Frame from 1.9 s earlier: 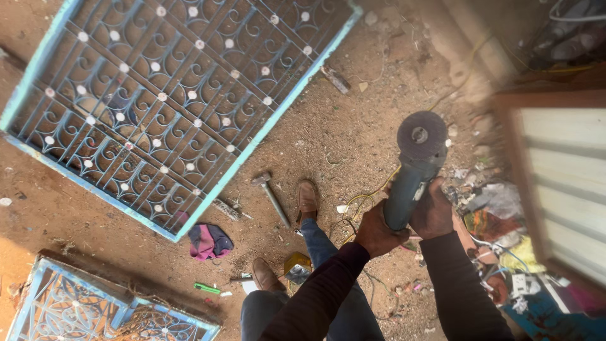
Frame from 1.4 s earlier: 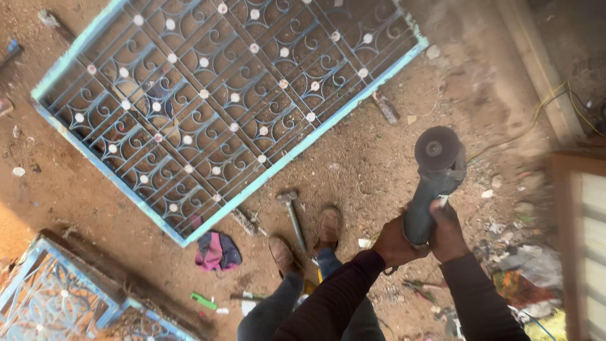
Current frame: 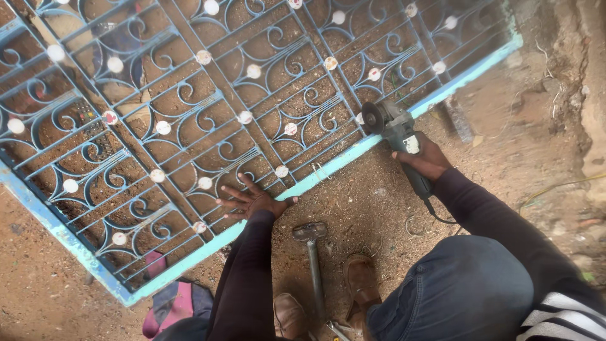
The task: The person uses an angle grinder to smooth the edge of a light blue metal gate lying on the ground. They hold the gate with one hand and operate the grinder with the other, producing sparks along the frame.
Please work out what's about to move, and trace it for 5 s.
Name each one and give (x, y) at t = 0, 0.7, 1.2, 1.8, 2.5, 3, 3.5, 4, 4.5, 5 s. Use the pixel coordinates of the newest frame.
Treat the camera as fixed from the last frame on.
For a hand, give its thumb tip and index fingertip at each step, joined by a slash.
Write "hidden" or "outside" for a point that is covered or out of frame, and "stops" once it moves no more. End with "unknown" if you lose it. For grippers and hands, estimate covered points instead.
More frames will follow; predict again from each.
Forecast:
dark green angle grinder: (401, 138) (398, 128) (397, 130) (396, 128) (396, 129) (393, 126) (396, 121) (394, 124) stops
right hand: (395, 155)/(403, 136) (391, 146)/(401, 126) (390, 148)/(402, 128) (389, 146)/(405, 128) (389, 147)/(406, 125) (387, 147)/(405, 124) (391, 142)/(404, 122) (391, 143)/(404, 123) stops

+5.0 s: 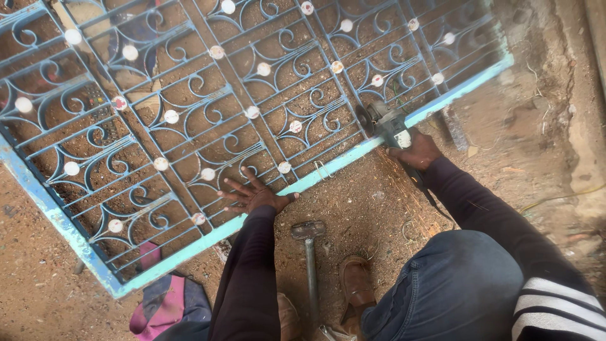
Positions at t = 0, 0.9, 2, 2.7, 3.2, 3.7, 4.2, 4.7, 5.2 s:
dark green angle grinder: (394, 134) (394, 133) (394, 131) (396, 131) (411, 129) (413, 146) stops
right hand: (391, 151)/(406, 134) (391, 153)/(406, 137) (390, 150)/(407, 135) (392, 152)/(410, 135) (402, 148)/(413, 132) (408, 167)/(420, 152) (405, 163)/(419, 152) stops

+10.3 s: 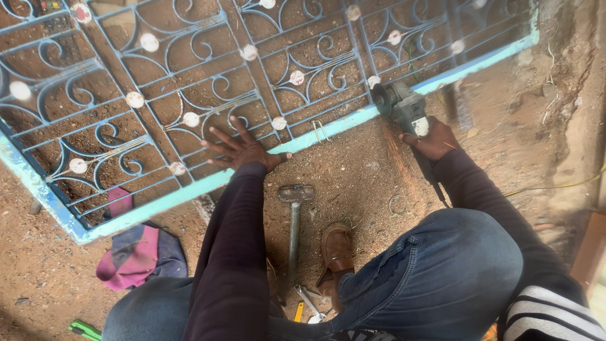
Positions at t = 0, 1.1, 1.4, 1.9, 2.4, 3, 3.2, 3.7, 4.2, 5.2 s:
dark green angle grinder: (411, 118) (412, 116) (413, 116) (413, 119) (415, 121) (416, 124) (417, 127) (426, 123) (420, 122) (413, 129)
right hand: (402, 138)/(423, 129) (403, 135)/(424, 126) (404, 137)/(423, 127) (405, 139)/(424, 128) (407, 142)/(422, 131) (407, 145)/(421, 135) (409, 147)/(422, 137) (416, 140)/(427, 125) (409, 136)/(423, 126) (402, 140)/(417, 132)

